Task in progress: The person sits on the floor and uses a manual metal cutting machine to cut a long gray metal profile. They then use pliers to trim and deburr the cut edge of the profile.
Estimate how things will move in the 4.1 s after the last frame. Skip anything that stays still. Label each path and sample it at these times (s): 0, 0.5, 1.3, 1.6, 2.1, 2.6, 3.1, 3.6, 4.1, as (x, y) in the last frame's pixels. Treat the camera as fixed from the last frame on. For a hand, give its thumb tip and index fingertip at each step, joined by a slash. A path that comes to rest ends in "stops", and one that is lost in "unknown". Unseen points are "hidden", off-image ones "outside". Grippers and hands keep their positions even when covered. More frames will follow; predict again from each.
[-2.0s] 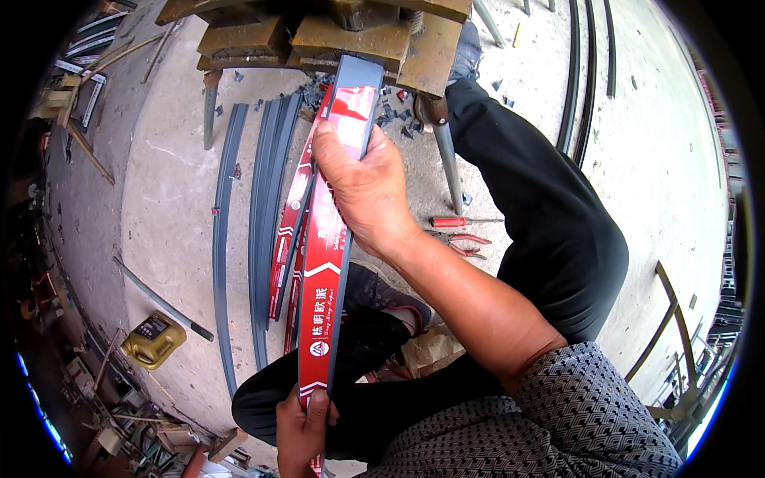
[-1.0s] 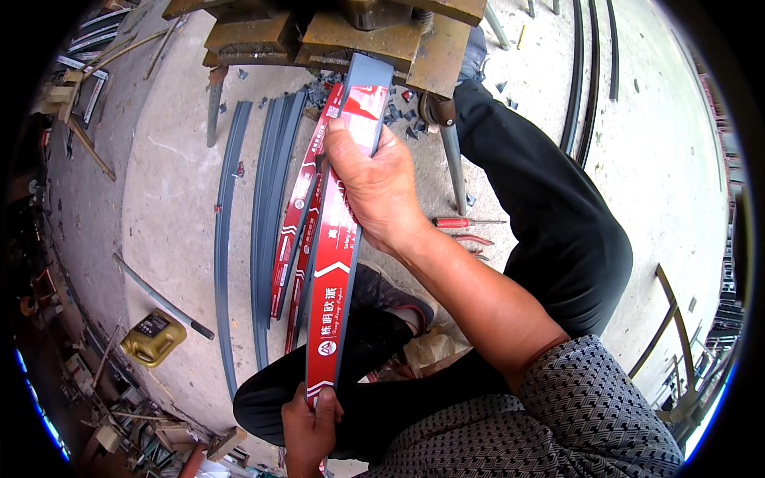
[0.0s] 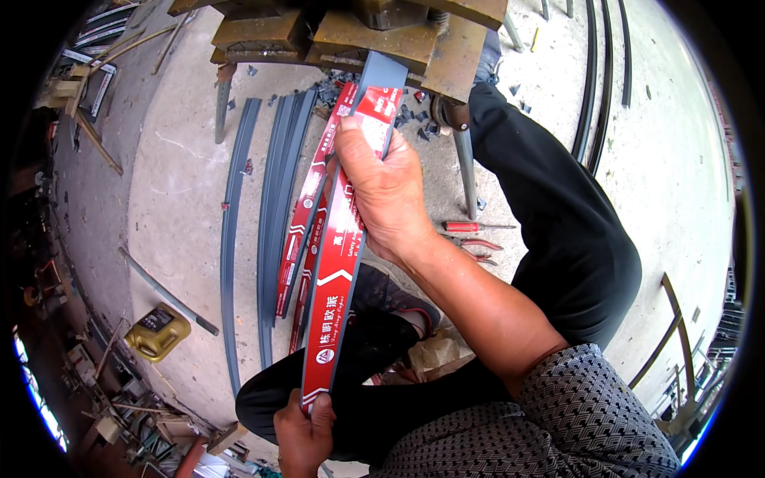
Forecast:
gray metal profile with red film: (339, 262) (336, 261) (332, 262) (333, 269) (331, 275) (335, 277) (336, 278) (339, 278) (336, 270)
left hand: (324, 391)/(320, 401) (321, 390)/(315, 402) (313, 387)/(314, 396) (310, 385)/(316, 401) (309, 389)/(315, 408) (309, 388)/(314, 404) (314, 398)/(312, 406) (315, 402)/(314, 407) (308, 392)/(304, 394)
right hand: (341, 124)/(339, 138) (342, 122)/(337, 137) (322, 153)/(325, 162) (340, 136)/(327, 182) (335, 132)/(329, 188) (348, 135)/(343, 194) (343, 125)/(337, 181) (363, 106)/(347, 157) (361, 106)/(348, 160)

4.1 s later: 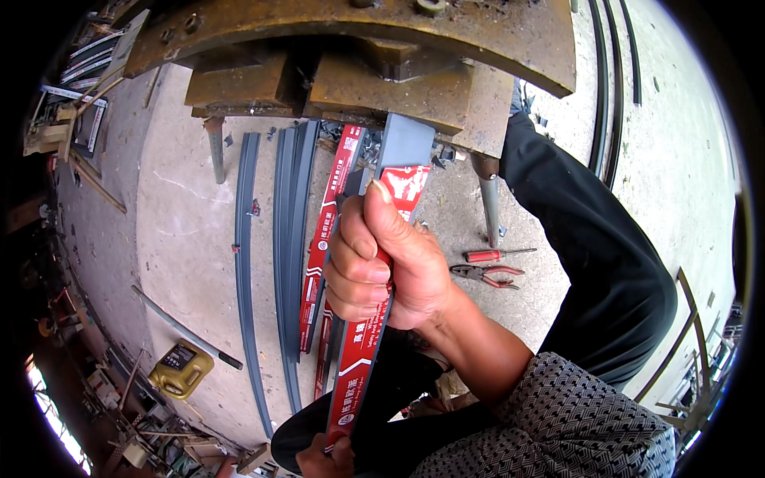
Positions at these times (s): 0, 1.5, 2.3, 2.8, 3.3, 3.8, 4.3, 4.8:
gray metal profile with red film: (362, 338) (366, 334) (369, 332) (364, 329) (366, 343) (363, 360) (367, 359) (364, 326)
left hand: (341, 436)/(337, 436) (349, 436)/(350, 442) (359, 443)/(354, 449) (346, 422)/(353, 431) (354, 424)/(362, 427) (362, 432)/(370, 439) (362, 419)/(371, 432) (350, 410)/(358, 418)
right hand: (378, 179)/(369, 250) (366, 168)/(373, 245) (364, 167)/(371, 229) (357, 165)/(364, 218) (358, 140)/(368, 182) (352, 128)/(360, 159) (351, 137)/(360, 173) (361, 160)/(366, 210)

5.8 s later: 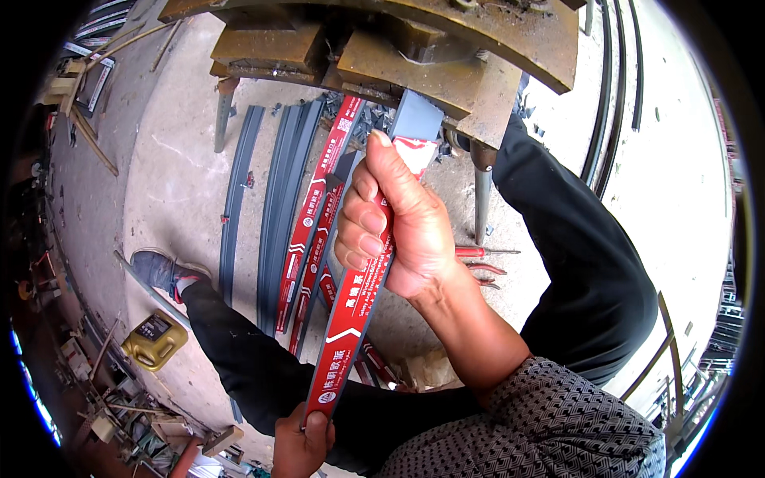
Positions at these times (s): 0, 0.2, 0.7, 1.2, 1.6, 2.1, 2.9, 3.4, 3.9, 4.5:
gray metal profile with red film: (356, 305) (357, 303) (358, 307) (355, 302) (354, 310) (353, 306) (349, 292) (370, 300) (365, 298) (368, 293)
left hand: (320, 408)/(328, 419) (320, 403)/(329, 413) (320, 404)/(328, 414) (321, 401)/(326, 407) (330, 424)/(327, 427) (322, 413)/(326, 419) (307, 392)/(312, 415) (334, 398)/(342, 427) (331, 392)/(337, 415) (334, 382)/(344, 406)
right hand: (387, 135)/(379, 197) (384, 135)/(376, 196) (396, 133)/(380, 194) (385, 133)/(371, 200) (384, 135)/(376, 204) (382, 134)/(374, 198) (379, 122)/(382, 187) (385, 124)/(388, 181) (382, 124)/(390, 182) (381, 130)/(381, 170)

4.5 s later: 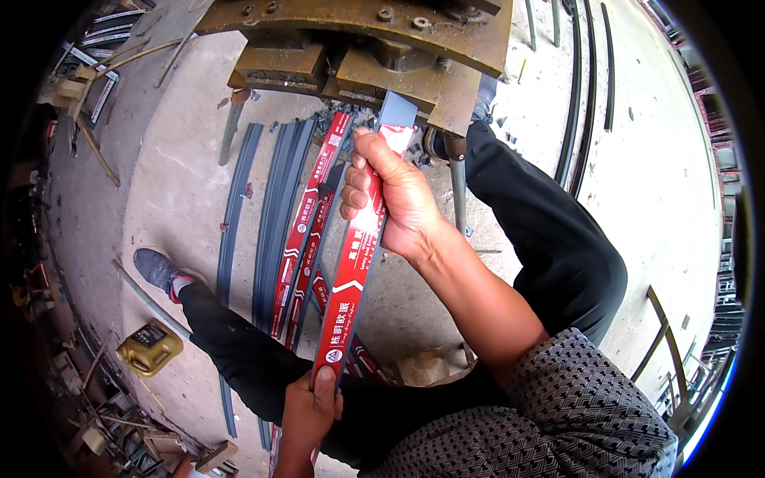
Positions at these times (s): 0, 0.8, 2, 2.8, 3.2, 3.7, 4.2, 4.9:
gray metal profile with red film: (355, 269) (351, 330) (397, 342) (399, 342) (385, 324) (384, 321) (380, 321) (380, 315)
red-handled pliers: (464, 266) (464, 266) hidden hidden hidden (440, 263) (440, 266) (429, 268)
left hand: (326, 364)/(337, 394) (336, 419)/(326, 422) (365, 427)/(340, 431) (363, 420)/(345, 438) (364, 418)/(348, 432) (363, 414)/(350, 422) (365, 415)/(353, 424) (378, 413)/(363, 406)
right hand: (362, 129)/(363, 161) (357, 305)/(353, 291) (466, 356)/(368, 333) (467, 337)/(385, 309) (446, 259)/(408, 245) (451, 274)/(453, 264) (456, 273)/(457, 262) (438, 284)/(438, 272)

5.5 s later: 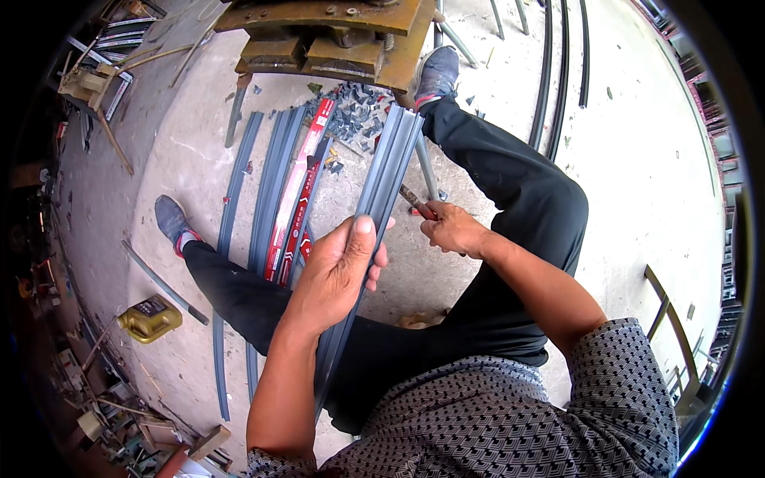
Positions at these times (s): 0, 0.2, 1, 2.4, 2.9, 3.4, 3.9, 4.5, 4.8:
gray metal profile with red film: (356, 257) (364, 253) (373, 261) stops
red-handled pliers: (422, 207) (453, 181) (487, 181) stops
left hand: (368, 222)/(392, 230) (375, 251)/(388, 255) (383, 267)/(373, 262) (386, 266)/(371, 262) (382, 268)/(367, 265) (383, 268)/(364, 263) (380, 266)/(362, 260) (379, 268)/(365, 264) (383, 268)/(369, 261)
right hand: (424, 225)/(427, 223) (463, 210)/(454, 200) (504, 219)/(512, 222) (508, 213)/(525, 222) (510, 214)/(517, 215) (511, 208)/(529, 217) (512, 214)/(527, 221) (512, 207)/(533, 214) (506, 206)/(526, 211)

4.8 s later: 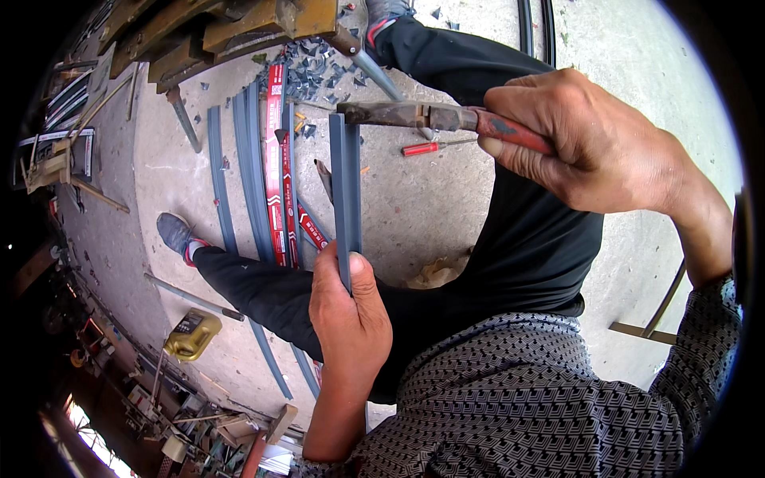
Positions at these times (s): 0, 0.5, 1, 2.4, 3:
red-handled pliers: (452, 117) (453, 117) (450, 107) (443, 80) (441, 58)
left hand: (359, 257)/(349, 244) (354, 258)/(353, 247) (349, 255)/(356, 256) (344, 253)/(360, 246) (330, 249)/(359, 247)
right hand: (495, 149)/(526, 151) (486, 144)/(511, 143) (484, 130)/(514, 129) (480, 119)/(522, 113) (475, 110)/(485, 96)

